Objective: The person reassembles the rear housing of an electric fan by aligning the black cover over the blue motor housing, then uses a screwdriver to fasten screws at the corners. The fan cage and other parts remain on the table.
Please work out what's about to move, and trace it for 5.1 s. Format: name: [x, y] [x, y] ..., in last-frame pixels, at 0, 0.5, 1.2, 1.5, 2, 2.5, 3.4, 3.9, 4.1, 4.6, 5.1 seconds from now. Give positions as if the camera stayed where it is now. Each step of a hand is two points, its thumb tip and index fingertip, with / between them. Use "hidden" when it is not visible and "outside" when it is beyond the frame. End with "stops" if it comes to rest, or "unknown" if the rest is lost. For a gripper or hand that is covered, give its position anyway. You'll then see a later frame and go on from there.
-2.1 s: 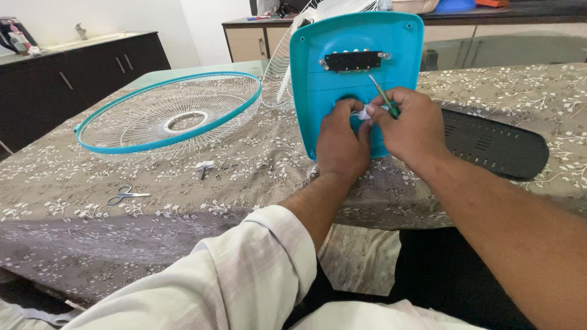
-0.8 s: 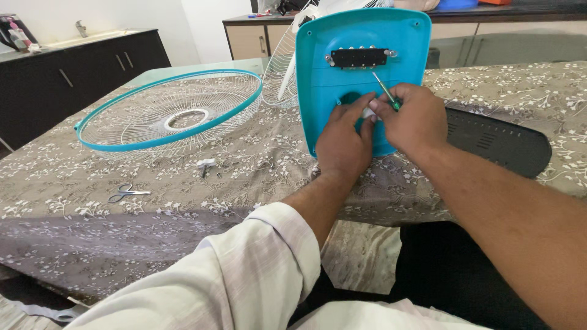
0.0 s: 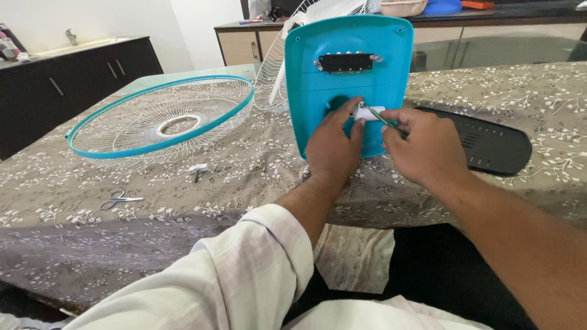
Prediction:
green screwdriver: [387, 123] [383, 124] [384, 129] [377, 124] [373, 121] [373, 119] [371, 116] [375, 122] stops
right hand: [387, 130]/[384, 115] [383, 131]/[381, 121] [378, 120]/[372, 128] [372, 119]/[365, 125] [378, 124]/[372, 128] [377, 124]/[373, 130] [374, 117]/[371, 124] [376, 116]/[374, 119] [382, 117]/[374, 121] [380, 114]/[372, 117] [380, 116]/[367, 120]

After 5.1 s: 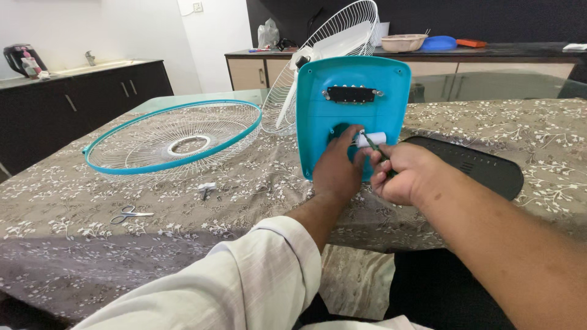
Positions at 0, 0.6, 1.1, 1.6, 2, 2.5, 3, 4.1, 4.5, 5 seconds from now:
green screwdriver: [377, 151] [376, 152] [375, 151] [374, 157] [375, 158] [373, 152] [367, 148] [376, 177] [369, 179] [296, 174]
left hand: [365, 153]/[359, 127] [370, 154]/[358, 126] [370, 156]/[360, 127] [363, 159]/[358, 127] [364, 160]/[359, 127] [368, 164]/[361, 128] [369, 159]/[361, 127] [343, 160]/[333, 146] [357, 197]/[355, 193] [298, 193]/[292, 186]
right hand: [379, 147]/[367, 150] [377, 141]/[373, 145] [373, 143]/[363, 145] [373, 144]/[367, 148] [371, 143]/[369, 149] [369, 147]/[368, 146] [368, 139]/[366, 144] [380, 164]/[380, 176] [370, 170]/[369, 182] [367, 173]/[366, 178]

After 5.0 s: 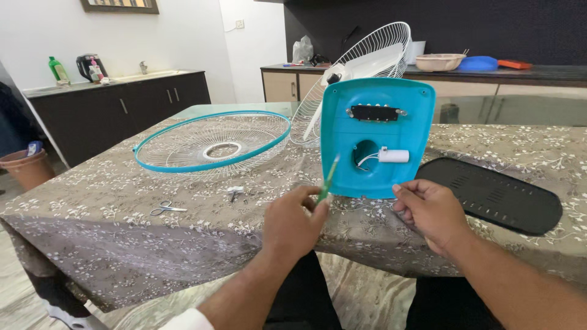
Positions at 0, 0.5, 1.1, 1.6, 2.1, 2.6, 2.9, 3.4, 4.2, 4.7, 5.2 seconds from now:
green screwdriver: [327, 184] [265, 191] [278, 196] [278, 201] stops
black vented cover plate: [491, 194] [491, 194] [491, 194] [487, 189] [488, 190] [488, 193] [494, 169] [498, 170] [387, 159] [386, 126] [381, 141]
left hand: [326, 203]/[321, 196] [258, 189]/[254, 192] [293, 204]/[282, 194] [366, 247]/[349, 209] [365, 271]/[358, 215] [361, 269]/[357, 216] [359, 267]/[357, 214] [360, 265]/[357, 214] [338, 211]/[324, 182] [330, 160]/[319, 157] [326, 172]/[316, 171]
right hand: [396, 189]/[395, 194] [398, 190]/[398, 194] [388, 196]/[388, 197] [454, 209]/[460, 194] [462, 209]/[471, 215] [483, 225]/[485, 227] [544, 173]/[548, 184] [586, 157]/[567, 162] [431, 193]/[433, 185] [424, 164]/[426, 159] [420, 187]/[421, 176]

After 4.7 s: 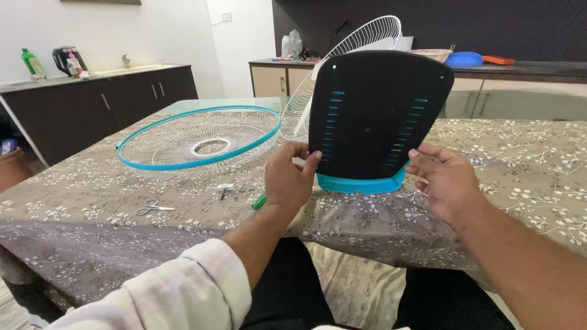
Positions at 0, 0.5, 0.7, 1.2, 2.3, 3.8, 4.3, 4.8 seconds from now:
black vented cover plate: [374, 117] [369, 133] [371, 130] [364, 130] stops
table fan with teal base: [349, 49] [349, 49] [349, 49] [349, 49] [349, 49] [356, 61] [351, 59] [350, 63]
left hand: [319, 153]/[308, 150] [316, 165]/[305, 164] [317, 165]/[307, 165] [320, 169]/[309, 171] [323, 167]/[312, 158] [324, 169]/[311, 165] [322, 147]/[302, 131] [336, 83]/[331, 74]
right hand: [412, 156]/[414, 151] [408, 179]/[408, 168] [414, 173]/[411, 163] [414, 170]/[413, 161] [403, 175]/[401, 168] [400, 176]/[403, 177] [406, 147]/[412, 148] [405, 77]/[402, 85]

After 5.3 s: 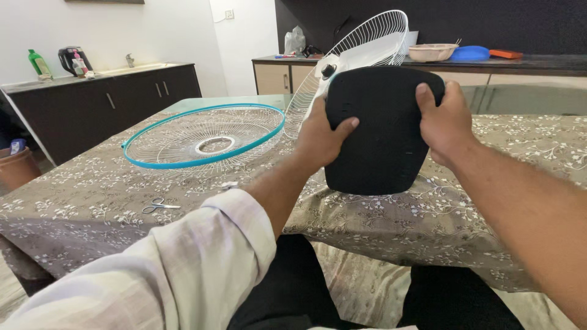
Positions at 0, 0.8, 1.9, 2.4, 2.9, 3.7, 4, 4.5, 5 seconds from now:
black vented cover plate: [380, 131] [373, 128] [372, 131] [376, 131] [373, 130] [367, 131] [363, 132] [373, 132] [377, 132]
left hand: [355, 118]/[329, 93] [345, 175]/[325, 158] [344, 134]/[325, 123] [349, 68]/[343, 73] [343, 100]/[328, 92] [337, 162]/[321, 149] [336, 174]/[320, 155] [321, 172]/[309, 153] [236, 189]/[234, 187]
right hand: [418, 87]/[424, 91] [389, 174]/[406, 158] [399, 130]/[410, 124] [414, 67]/[414, 69] [403, 87]/[410, 81] [391, 157]/[404, 149] [390, 178]/[401, 173] [399, 166]/[432, 155] [299, 211]/[295, 193]

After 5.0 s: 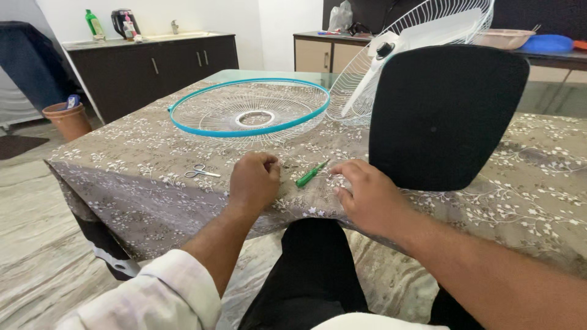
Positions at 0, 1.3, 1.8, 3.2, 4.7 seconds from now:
left hand: [277, 162]/[275, 160] [277, 162]/[272, 165] [321, 145]/[330, 145] [374, 180]/[370, 167] [374, 178]/[371, 166]
right hand: [341, 192]/[338, 173] [332, 193]/[336, 188] [384, 185]/[386, 181] [379, 176]/[394, 171] [380, 176]/[391, 178]

